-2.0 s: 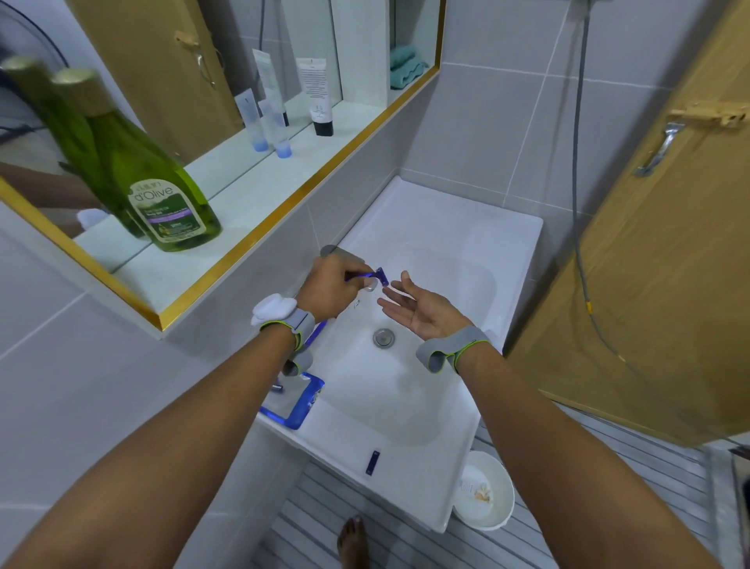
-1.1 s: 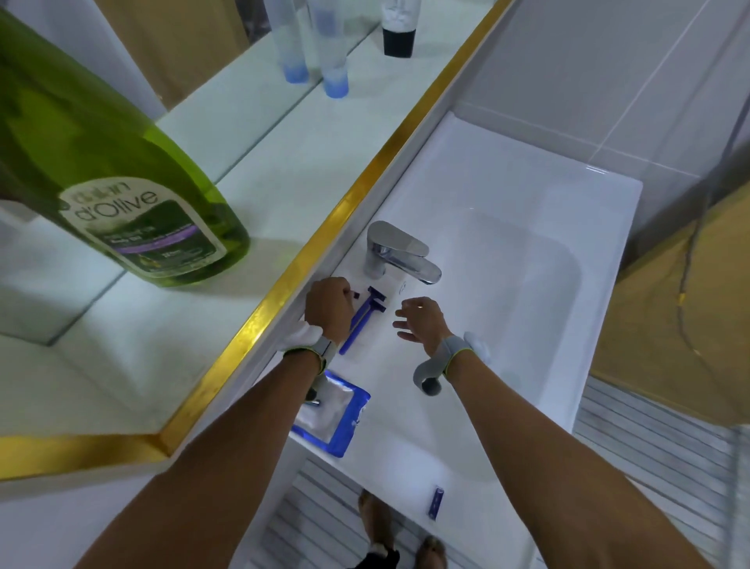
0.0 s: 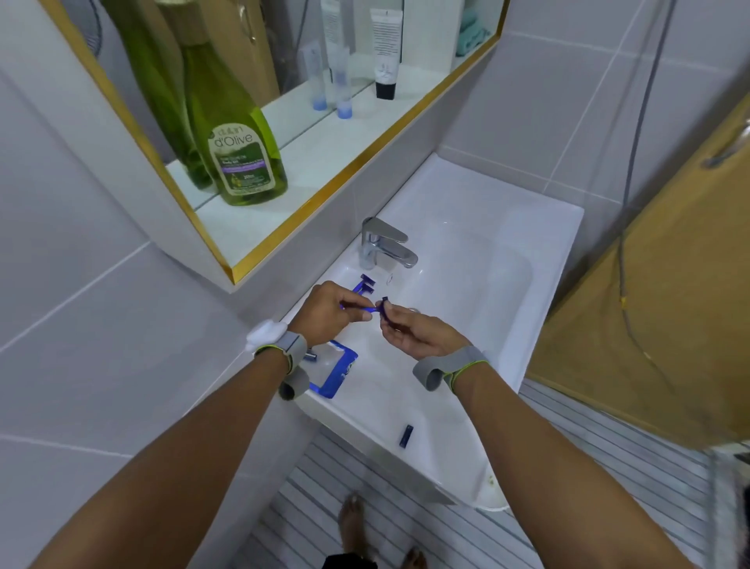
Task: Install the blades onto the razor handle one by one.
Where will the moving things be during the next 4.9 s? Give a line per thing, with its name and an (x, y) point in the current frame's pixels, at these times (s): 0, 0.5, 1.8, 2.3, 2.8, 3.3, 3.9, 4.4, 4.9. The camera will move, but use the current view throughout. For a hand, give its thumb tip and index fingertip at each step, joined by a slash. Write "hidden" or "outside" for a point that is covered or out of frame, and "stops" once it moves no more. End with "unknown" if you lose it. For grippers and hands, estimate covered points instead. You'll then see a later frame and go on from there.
blue razor handle: (366, 309) (317, 330) (397, 346) (391, 327) (422, 299) (453, 242) (459, 243) (466, 235) (465, 239)
blue razor blade cartridge: (405, 436) (405, 436) (404, 440) (421, 359) (438, 313) (475, 278) (474, 252) (481, 244) (481, 246)
dark razor blade cartridge: (384, 311) (326, 329) hidden hidden hidden hidden (324, 354) stops
left hand: (371, 316)/(371, 306) (305, 340)/(311, 331) (381, 356)/(389, 357) (391, 337)/(388, 341) (434, 335)/(435, 313) (461, 247)/(452, 265) (475, 246)/(473, 247) (481, 235)/(479, 239) (478, 238)/(474, 242)
right hand: (385, 304)/(378, 305) (326, 321)/(320, 324) (388, 436)/(413, 436) (419, 353)/(411, 346) (441, 315)/(428, 314) (485, 281)/(475, 273) (487, 253)/(475, 245) (495, 246)/(485, 237) (494, 247)/(486, 241)

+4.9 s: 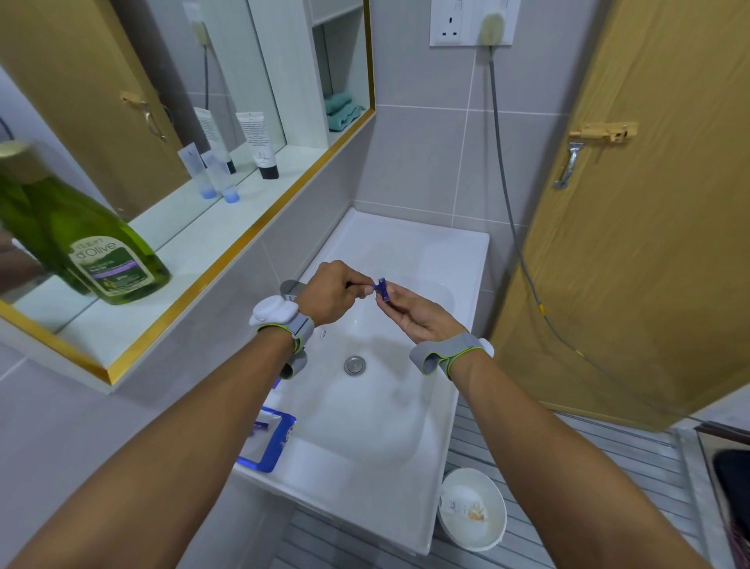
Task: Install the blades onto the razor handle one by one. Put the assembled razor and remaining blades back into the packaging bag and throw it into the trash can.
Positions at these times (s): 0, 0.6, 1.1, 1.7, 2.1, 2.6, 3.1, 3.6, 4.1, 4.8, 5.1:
blue razor handle: (368, 286) (356, 290) (278, 339) (274, 354) stops
blue razor blade cartridge: (383, 290) (370, 293) (286, 335) stops
loose razor blade cartridges: hidden hidden hidden (234, 422) (234, 422) (221, 430) (221, 433) (220, 434) (219, 433) stops
left hand: (369, 286)/(369, 289) (350, 291)/(349, 300) (268, 340)/(270, 346) (262, 327)/(263, 338) (214, 376)/(218, 383) (197, 418)/(201, 422) (204, 420)/(207, 426) (205, 420)/(207, 427) (203, 425)/(205, 433) stops
right hand: (388, 290)/(380, 286) (372, 291)/(363, 294) (329, 347)/(329, 349) (316, 341)/(321, 334) (227, 437)/(245, 400) (237, 433)/(243, 422) (245, 428)/(244, 428) (246, 429)/(244, 431) (246, 425)/(246, 424) (226, 435)/(229, 436) (228, 429)/(231, 431)

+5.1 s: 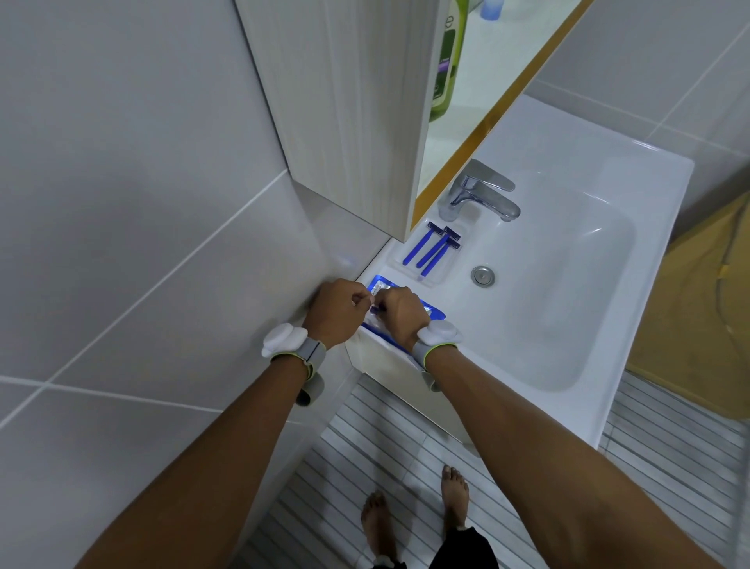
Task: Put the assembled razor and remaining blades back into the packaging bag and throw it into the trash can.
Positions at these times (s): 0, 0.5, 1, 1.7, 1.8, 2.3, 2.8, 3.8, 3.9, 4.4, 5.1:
loose razor blade cartridges: (377, 307) (394, 300) (509, 323) (648, 191) (674, 168) (705, 142) (685, 187) (649, 268) (660, 259) (745, 278) outside
blue-edged clear zip bag: (396, 313) (396, 313) (391, 313) (560, 256) (585, 235) (618, 205) (606, 203) (634, 222) (655, 209) (742, 214) outside
left hand: (369, 296)/(369, 302) (381, 299)/(375, 310) (415, 369)/(449, 305) (631, 260)/(594, 171) (668, 233)/(629, 134) (721, 190)/(678, 83) (703, 185)/(662, 81) (670, 170)/(653, 142) (702, 153)/(693, 130) outside outside
right hand: (382, 308)/(382, 311) (402, 309)/(396, 304) (500, 323)/(505, 320) (626, 194)/(622, 184) (645, 175)/(643, 166) (674, 147)/(674, 138) (667, 127)/(657, 125) (707, 171)/(706, 162) (734, 163)/outside outside outside

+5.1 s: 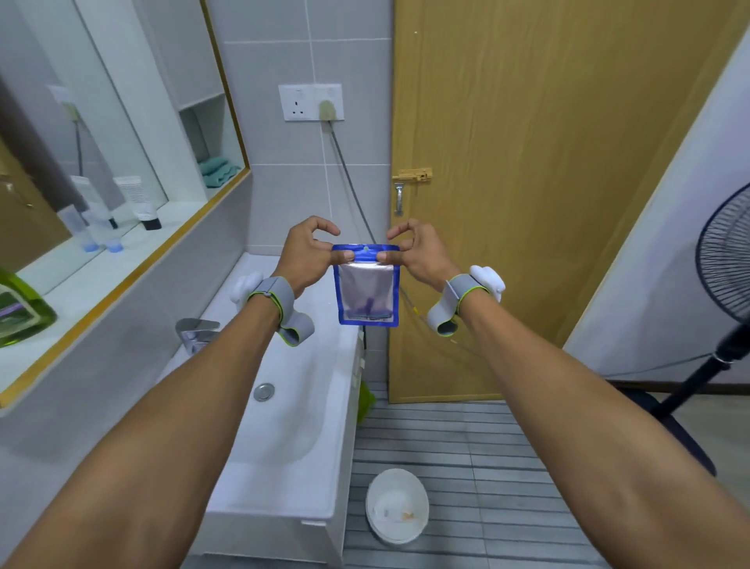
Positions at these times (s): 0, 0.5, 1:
loose razor blade cartridges: (368, 312) (422, 343) (423, 448)
blue-edged clear zip bag: (367, 285) (423, 317) (426, 430)
left hand: (357, 251)/(338, 235) (404, 285)/(389, 282) (398, 414)/(402, 418)
right hand: (384, 260)/(395, 241) (434, 292)/(442, 280) (440, 416)/(439, 411)

